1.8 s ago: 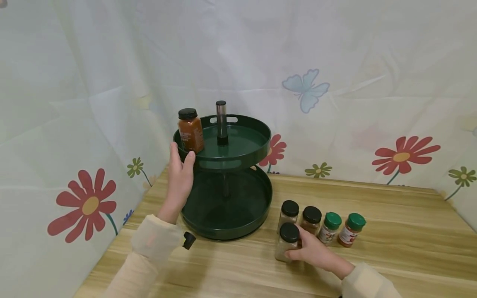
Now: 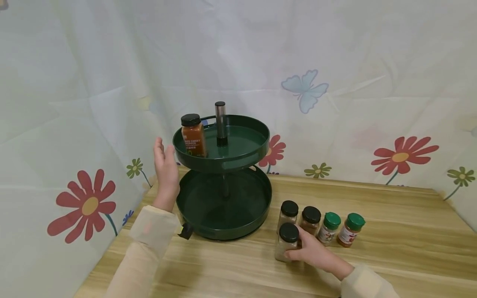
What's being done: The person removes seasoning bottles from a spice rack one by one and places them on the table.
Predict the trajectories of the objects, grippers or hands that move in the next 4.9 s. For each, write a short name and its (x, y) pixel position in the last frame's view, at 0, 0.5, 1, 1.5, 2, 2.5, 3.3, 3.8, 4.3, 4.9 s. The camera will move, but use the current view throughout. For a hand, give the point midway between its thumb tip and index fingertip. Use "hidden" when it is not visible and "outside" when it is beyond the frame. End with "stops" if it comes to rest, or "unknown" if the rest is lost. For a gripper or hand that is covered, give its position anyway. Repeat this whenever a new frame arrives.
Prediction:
orange spice bottle with black cap: (194, 137) (194, 137) (200, 139) (207, 140) (215, 141) (219, 141) (219, 141) (219, 141) (219, 141) (223, 141)
left hand: (170, 140) (180, 139) (186, 144) (191, 149) (198, 157) (197, 161) (175, 142) (181, 141) (184, 143) (188, 147)

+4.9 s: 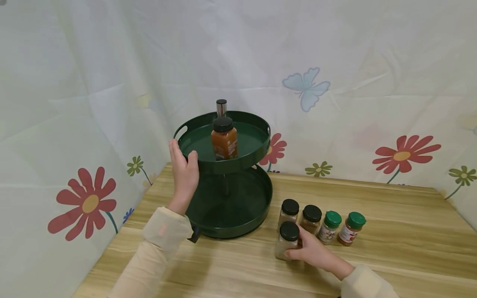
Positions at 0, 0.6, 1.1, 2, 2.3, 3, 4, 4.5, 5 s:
right hand: (286, 237) (286, 237) (287, 233) (287, 229) (288, 224) (288, 209) (280, 191) (277, 180) (274, 170)

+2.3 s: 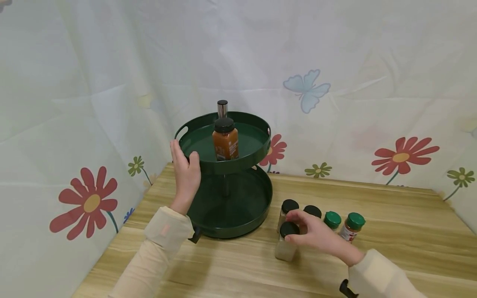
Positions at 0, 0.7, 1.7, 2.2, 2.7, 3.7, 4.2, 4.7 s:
right hand: (288, 224) (288, 209) (280, 191) (277, 180) (274, 171) (261, 153) (253, 143) (246, 139)

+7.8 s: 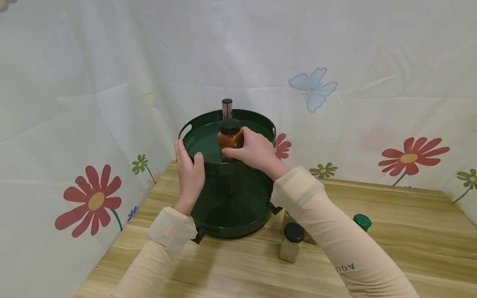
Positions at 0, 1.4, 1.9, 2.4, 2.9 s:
orange spice bottle with black cap: (230, 140) (239, 134) (244, 130) (250, 126) (251, 128)
right hand: (235, 144) (242, 134) (245, 129) (250, 124) (252, 125)

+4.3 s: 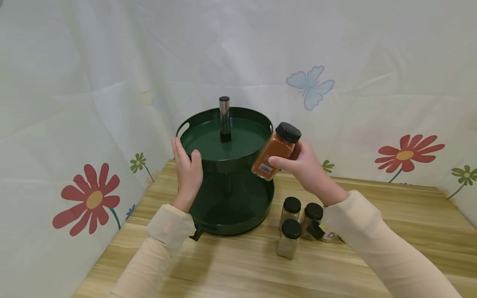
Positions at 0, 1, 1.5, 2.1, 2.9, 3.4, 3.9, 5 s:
orange spice bottle with black cap: (276, 151) (295, 175) (303, 185) (312, 194) (319, 208) (321, 216) (322, 221) (317, 234)
right hand: (274, 150) (291, 172) (300, 182) (307, 192) (316, 207) (317, 214) (319, 220) (315, 231)

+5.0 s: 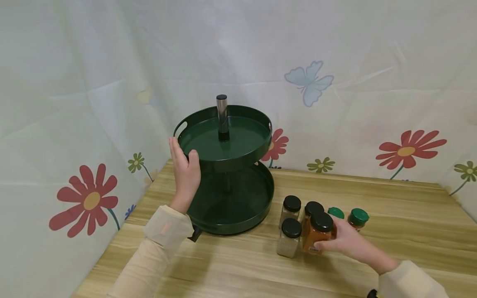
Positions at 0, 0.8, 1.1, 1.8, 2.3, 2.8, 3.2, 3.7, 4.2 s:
orange spice bottle with black cap: (317, 233) (313, 239) stops
right hand: (315, 230) (309, 233) stops

